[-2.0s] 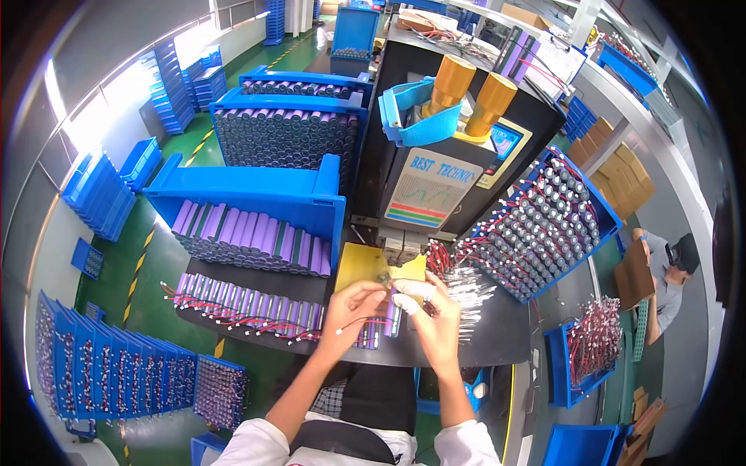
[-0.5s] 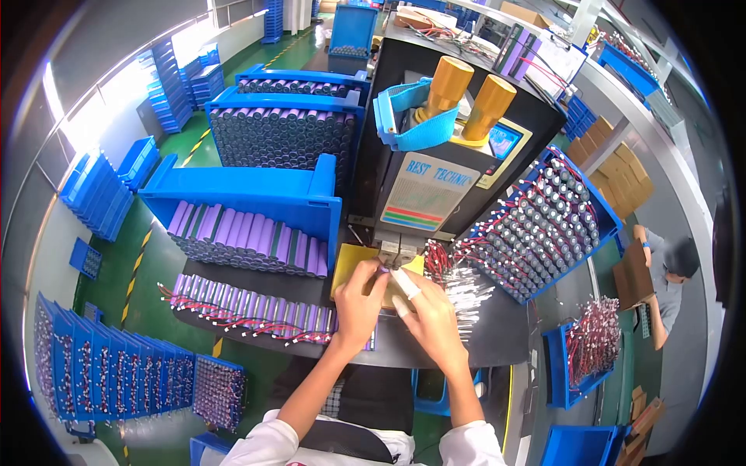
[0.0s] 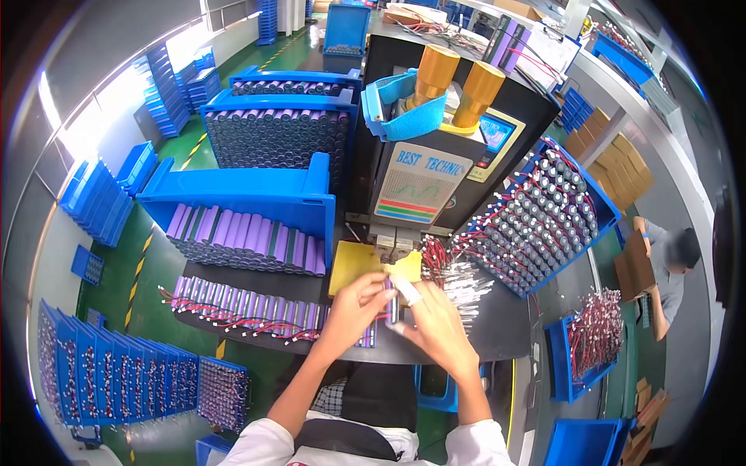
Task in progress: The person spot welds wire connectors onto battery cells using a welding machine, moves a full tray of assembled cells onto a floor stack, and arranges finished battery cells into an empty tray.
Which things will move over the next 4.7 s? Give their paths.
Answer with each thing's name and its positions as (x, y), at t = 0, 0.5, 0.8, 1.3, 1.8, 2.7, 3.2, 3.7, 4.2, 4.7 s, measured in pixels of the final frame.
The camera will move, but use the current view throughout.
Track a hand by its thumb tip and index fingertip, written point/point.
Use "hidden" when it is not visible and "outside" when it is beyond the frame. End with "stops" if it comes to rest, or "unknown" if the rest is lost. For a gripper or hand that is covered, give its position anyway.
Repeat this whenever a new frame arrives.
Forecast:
purple battery cell with wire connector: (392, 303) (389, 328) hidden hidden hidden hidden hidden hidden hidden hidden
small bunch of wired purple battery cells: (350, 326) (350, 326) (350, 328) (356, 346) (424, 365) (595, 208) (600, 197) (597, 200) hidden hidden
purple battery cell with wire connector: hidden hidden hidden hidden hidden hidden hidden (331, 328) (331, 328) (346, 336)
left hand: (391, 294)/(390, 280) (318, 277)/(320, 260) (310, 286)/(310, 278) (319, 329)/(323, 321) (349, 335)/(354, 326) (593, 176)/(584, 171) (607, 194)/(583, 172) (589, 196)/(586, 170) (604, 200)/(586, 166) (606, 205)/(585, 173)
right hand: (397, 325)/(397, 280) (389, 352)/(392, 314) (353, 354)/(347, 312) (345, 369)/(341, 331) (397, 383)/(408, 344) (576, 219)/(595, 197) (585, 199)/(611, 175) (602, 229)/(609, 216) (444, 358)/(441, 342) (339, 353)/(342, 317)

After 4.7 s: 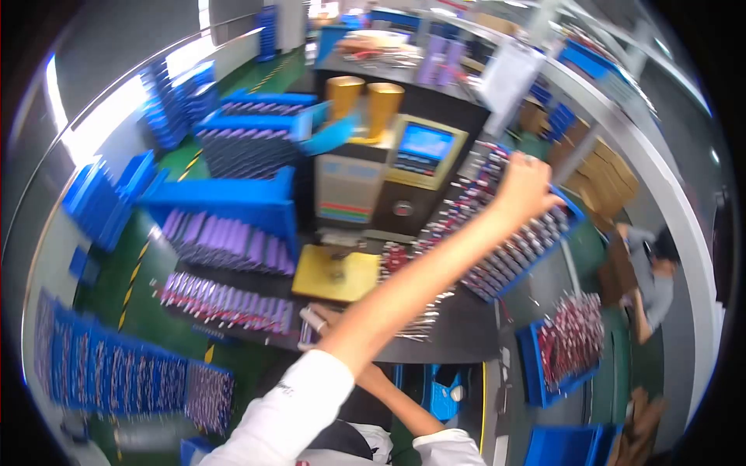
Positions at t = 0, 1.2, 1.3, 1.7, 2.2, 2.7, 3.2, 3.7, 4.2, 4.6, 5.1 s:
blue tray full of wired battery cells: (504, 224) (508, 233) (505, 234) (497, 232) (513, 249) (520, 278) (522, 275) (520, 274) (524, 273) (524, 272) (527, 309)
purple battery cell with wire connector: (308, 329) (576, 219) (573, 220) (575, 220) hidden hidden hidden hidden hidden hidden hidden
left hand: (562, 204)/(538, 175) (554, 201)/(537, 178) (552, 200)/(537, 177) (550, 202)/(539, 178) (558, 224)/(559, 191) (571, 257)/(583, 226) (447, 260)/(448, 250) (425, 247)/(426, 245) (486, 213)/(484, 203) (504, 199)/(505, 226) (521, 236)/(522, 254)
right hand: (303, 346)/(306, 312) (567, 220)/(592, 214) (569, 227)/(591, 223) (539, 258)/(522, 246) (538, 283)/(532, 278) (539, 323)/(541, 320) (539, 328)/(544, 325) (539, 329)/(544, 325) (534, 333)/(544, 328) (528, 334)/(533, 329) (520, 377)/(525, 380)

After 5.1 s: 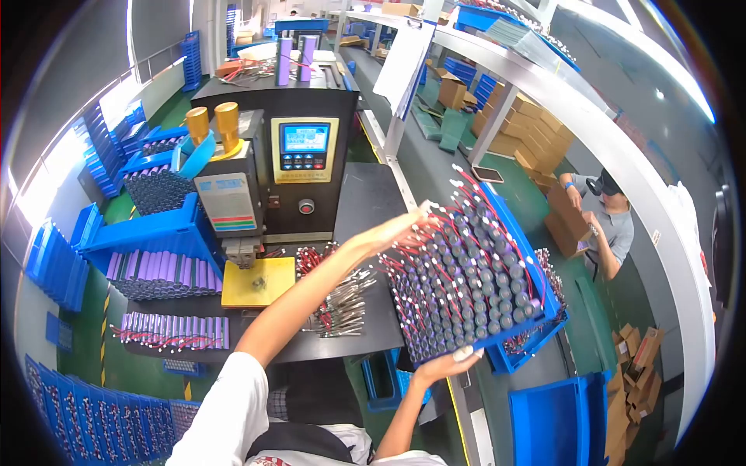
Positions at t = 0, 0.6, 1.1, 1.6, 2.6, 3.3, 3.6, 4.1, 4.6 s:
blue tray full of wired battery cells: (464, 277) (489, 379) (485, 384) (248, 371) outside (179, 446) (184, 443) (180, 438) (185, 435)
left hand: (426, 205)/(438, 223) (498, 313)/(492, 317) (481, 357)/(478, 322) (154, 431)/(155, 376) outside outside (201, 462)/(205, 460) (194, 454)/(198, 451) (197, 449)/(201, 447)
right hand: (469, 348)/(480, 349) (493, 443)/(499, 412) (502, 423)/(502, 385) (318, 359)/(309, 324) (124, 443)/(141, 440) (154, 435)/(167, 427) (162, 436)/(170, 427) (159, 433)/(167, 426) (166, 436)/(173, 428)

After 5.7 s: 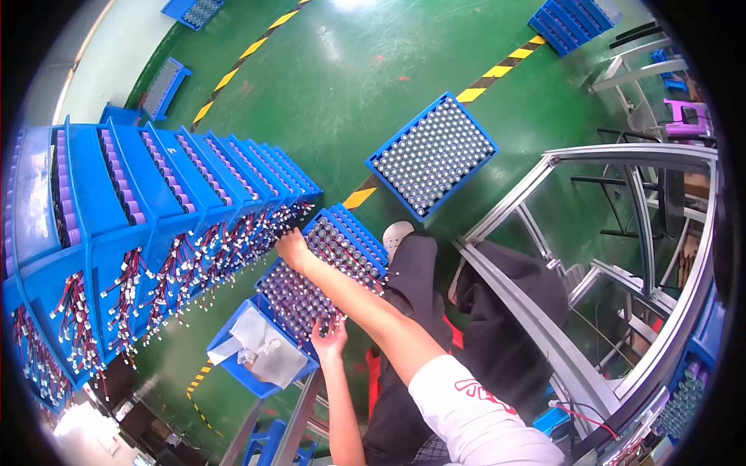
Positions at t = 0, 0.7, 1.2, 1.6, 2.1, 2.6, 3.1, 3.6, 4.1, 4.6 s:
left hand: (315, 319)/(328, 317) (316, 317)/(327, 315) (314, 311)/(322, 313) (316, 310)/(325, 313) (320, 311)/(329, 314) (320, 311)/(333, 314) (319, 311)/(328, 307) (344, 338)/(335, 331) (322, 321)/(321, 317) (328, 322)/(330, 317)
right hand: (282, 250)/(283, 249) (303, 248)/(302, 242) (362, 253)/(368, 248) (377, 247)/(377, 241) (365, 278)/(363, 267) (359, 286)/(359, 275) (341, 301)/(338, 300) (337, 307)/(340, 308) stops

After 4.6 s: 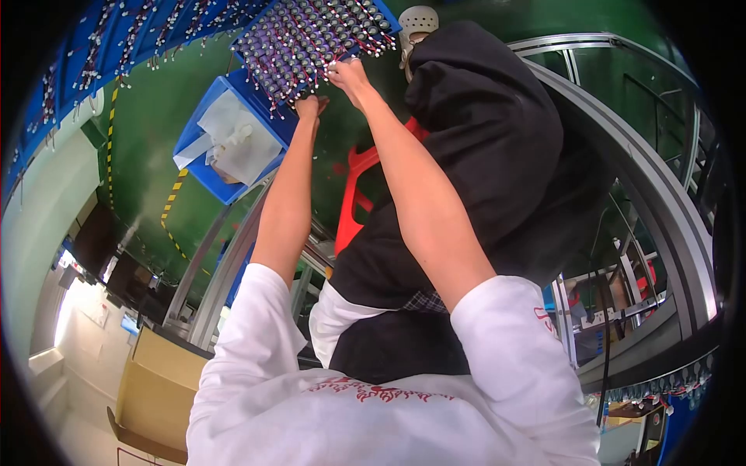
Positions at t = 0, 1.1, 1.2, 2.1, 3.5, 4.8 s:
left hand: (312, 96)/(316, 91) (336, 148)/(338, 138) (334, 162)/(335, 151) (344, 159)/(346, 145) (306, 78)/(307, 79) (355, 158)/(357, 152)
right hand: (327, 65)/(328, 69) (335, 62)/(338, 56) (335, 62)/(335, 55) (558, 408)/(563, 422) (605, 392)/(614, 385) (589, 390)/(596, 402)

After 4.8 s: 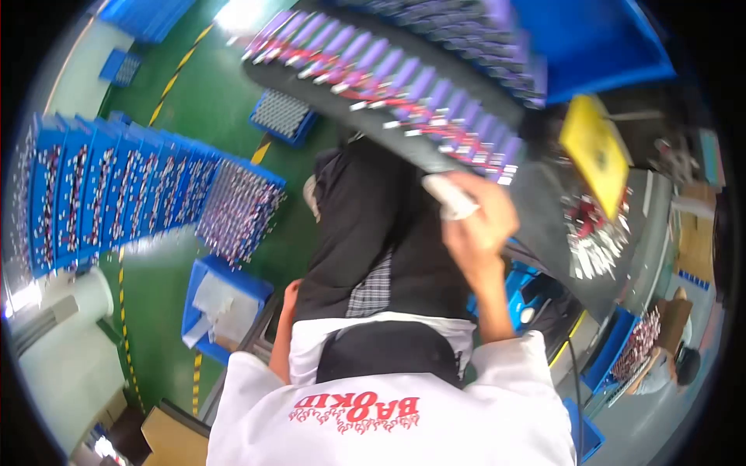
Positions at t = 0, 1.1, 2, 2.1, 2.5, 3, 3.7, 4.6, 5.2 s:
empty blue tray: (580, 431) (580, 431) (645, 448) (669, 421) hidden (700, 218) (690, 222) (710, 237) (710, 237)
row of wired purple battery cells: (390, 87) (390, 87) (390, 87) (390, 87) (390, 87) (390, 87) (390, 87) (387, 85) (401, 114)
left hand: (305, 282)/(305, 278) (327, 240)/(325, 240) (340, 222)/(339, 223) (338, 222)/(337, 222) (338, 227)/(337, 227) (330, 235)/(328, 234) (307, 230)/(308, 228) (252, 3)/outside (298, 44)/(294, 33)
right hand: (444, 193)/(440, 181) (636, 404)/(646, 404) (627, 463)/(626, 456) (644, 436)/(642, 427) (706, 308)/(704, 299) (704, 236)/(701, 229) (698, 248)/(697, 244) (479, 189)/(521, 127) (478, 205)/(508, 149)

